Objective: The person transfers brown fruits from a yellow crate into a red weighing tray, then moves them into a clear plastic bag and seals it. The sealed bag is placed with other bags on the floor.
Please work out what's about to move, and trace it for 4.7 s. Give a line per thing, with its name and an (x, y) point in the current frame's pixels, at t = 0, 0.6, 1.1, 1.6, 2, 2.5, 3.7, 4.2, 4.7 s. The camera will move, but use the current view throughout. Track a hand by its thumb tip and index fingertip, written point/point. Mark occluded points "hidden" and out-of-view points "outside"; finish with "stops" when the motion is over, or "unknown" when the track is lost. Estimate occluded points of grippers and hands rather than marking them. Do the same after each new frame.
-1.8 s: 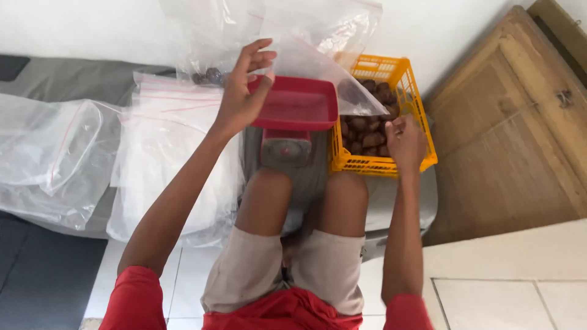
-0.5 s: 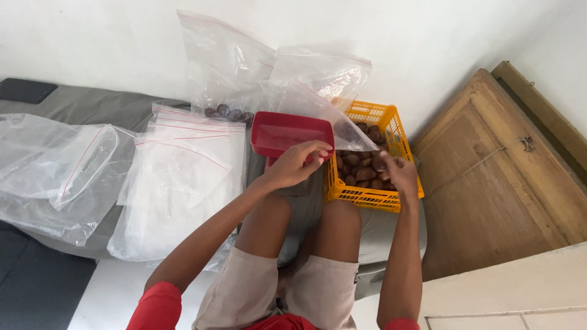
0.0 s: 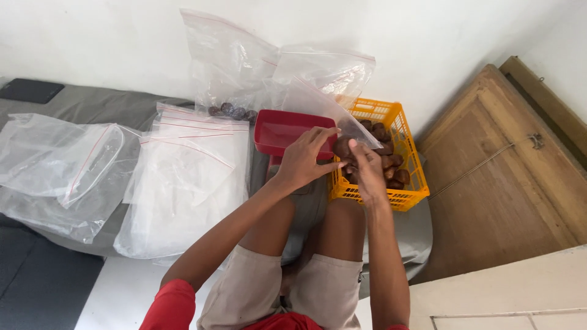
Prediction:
round brown fruit: (344, 148) (293, 118) (278, 126) stops
pointed brown fruit: hidden hidden hidden hidden hidden hidden (374, 171) (320, 127) (314, 132)
left hand: (343, 165)/(339, 130) (296, 132)/(296, 111) (275, 134)/(279, 118) (274, 133)/(279, 119) (273, 119)/(279, 108) (315, 132)/(322, 120) (378, 179)/(366, 165) (316, 134)/(320, 116) (310, 140)/(314, 125)
right hand: (351, 140)/(344, 149) (335, 144)/(336, 139) (400, 154)/(406, 150) (368, 165)/(375, 160) (364, 174)/(375, 167) (361, 172)/(371, 169) (393, 149)/(371, 167) (375, 162)/(370, 171) (361, 175)/(367, 172)

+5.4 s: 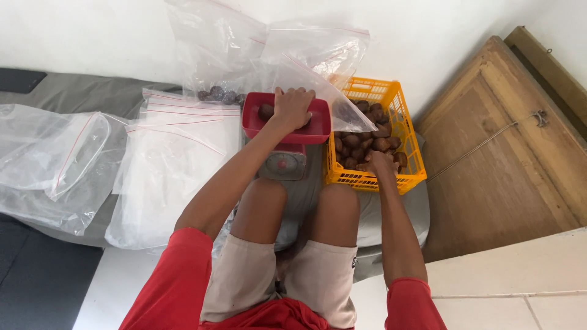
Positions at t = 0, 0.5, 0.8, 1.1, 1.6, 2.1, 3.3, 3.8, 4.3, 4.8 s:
brown fruit: hidden hidden hidden (380, 145) (367, 150) (343, 123) (286, 122) (295, 129) stops
left hand: (311, 113)/(313, 95) (317, 109)/(322, 95) (328, 112)/(336, 99) (355, 146)/(364, 129) (360, 156)/(369, 139) (346, 131)/(349, 114) (281, 124)/(290, 114) (294, 108)/(306, 96) (369, 159)/(378, 134) (371, 148)/(377, 127)
right hand: (360, 166)/(369, 167) (357, 168)/(366, 162) (351, 162)/(376, 149) (372, 142)/(374, 141) (367, 147)/(366, 145) (375, 139)/(375, 143) (382, 169)/(397, 151) (377, 147)/(392, 150) (382, 138)/(375, 143) (411, 129)/(375, 147)

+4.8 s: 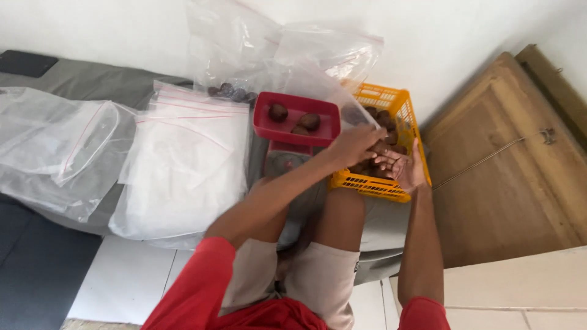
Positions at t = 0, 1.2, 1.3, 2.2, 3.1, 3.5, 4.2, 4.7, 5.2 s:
brown fruit: (377, 147) (286, 126) (287, 127) (275, 128) stops
clear zip bag with red seal: (173, 178) (173, 178) (173, 178) (173, 178) (147, 188) (153, 183) (189, 162) (163, 190) (149, 218)
left hand: (376, 155)/(384, 134) (283, 128)/(286, 119) (287, 129)/(289, 120) (201, 184)/(187, 166) (163, 189)/(161, 177) (181, 202)/(183, 193) (198, 211)/(188, 196) (67, 203)/(73, 173) (80, 211)/(55, 197)
right hand: (418, 140)/(380, 154) (364, 158)/(368, 163) (364, 159)/(368, 164) (365, 156)/(371, 159) (378, 151)/(379, 149) (229, 160)/(244, 138) (235, 130)/(234, 138) (214, 157)/(217, 155) (210, 206)/(187, 203)

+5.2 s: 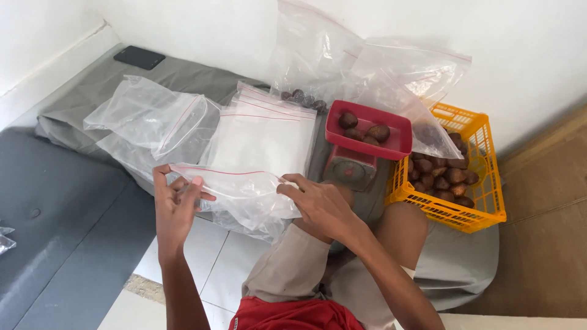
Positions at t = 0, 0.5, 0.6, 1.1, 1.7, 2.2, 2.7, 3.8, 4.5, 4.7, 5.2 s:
clear zip bag with red seal: (243, 197) (240, 176) (239, 168) (254, 182) (261, 138) (262, 148) (263, 141) (288, 194) (277, 202) (277, 205) (283, 195)
left hand: (197, 181)/(179, 167) (190, 139)/(179, 132) (194, 131)/(182, 121) (213, 155)/(206, 152) (193, 116)/(193, 120) (201, 130)/(195, 125) (218, 170)/(197, 153) (244, 194)/(253, 189) (225, 204)/(232, 204) (220, 203)/(230, 203) (248, 213)/(242, 203)
right hand: (294, 196)/(277, 190) (290, 186)/(284, 169) (298, 170)/(291, 159) (311, 171)/(311, 166) (332, 146)/(328, 142) (331, 145)/(341, 147) (326, 164)/(336, 161) (346, 194)/(341, 186) (340, 205)/(336, 207) (345, 206)/(341, 209) (338, 216)/(345, 212)

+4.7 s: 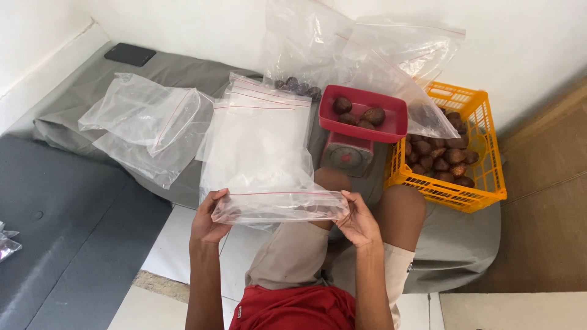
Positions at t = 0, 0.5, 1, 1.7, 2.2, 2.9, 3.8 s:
clear zip bag with red seal: (276, 195) (279, 185) (283, 175) (283, 183) (279, 193) (274, 190) (287, 170)
left hand: (219, 196)/(229, 195) (245, 204)/(238, 195) (232, 180)/(225, 173) (241, 182)/(248, 178) (225, 184)/(233, 186) (212, 184)/(217, 186) (236, 188)/(229, 178)
right hand: (342, 192)/(338, 196) (336, 202)/(342, 198) (343, 181)/(352, 168) (331, 181)/(329, 169) (337, 191)/(330, 185) (338, 191)/(333, 190) (350, 190)/(357, 177)

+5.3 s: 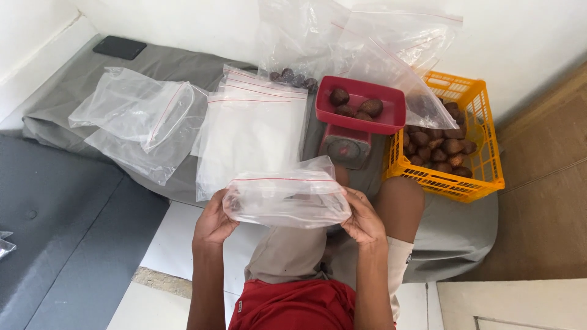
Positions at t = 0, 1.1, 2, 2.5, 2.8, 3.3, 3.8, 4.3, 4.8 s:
clear zip bag with red seal: (287, 193) (291, 181) (295, 166) (294, 183) (296, 190) (292, 193) (290, 191) (295, 180) (304, 181)
left hand: (228, 189)/(234, 190) (254, 200)/(248, 185) (247, 182)/(238, 172) (249, 183)/(253, 179) (245, 186)/(251, 183) (233, 186)/(241, 185) (227, 189)/(237, 187) (259, 206)/(249, 197) (268, 213)/(260, 175)
right hand: (342, 193)/(330, 187) (342, 188)/(345, 186) (349, 186)/(352, 170) (344, 184)/(347, 165) (350, 190)/(349, 176) (354, 195)/(345, 190) (359, 195)/(355, 196) (345, 194)/(351, 196) (368, 186)/(372, 176)

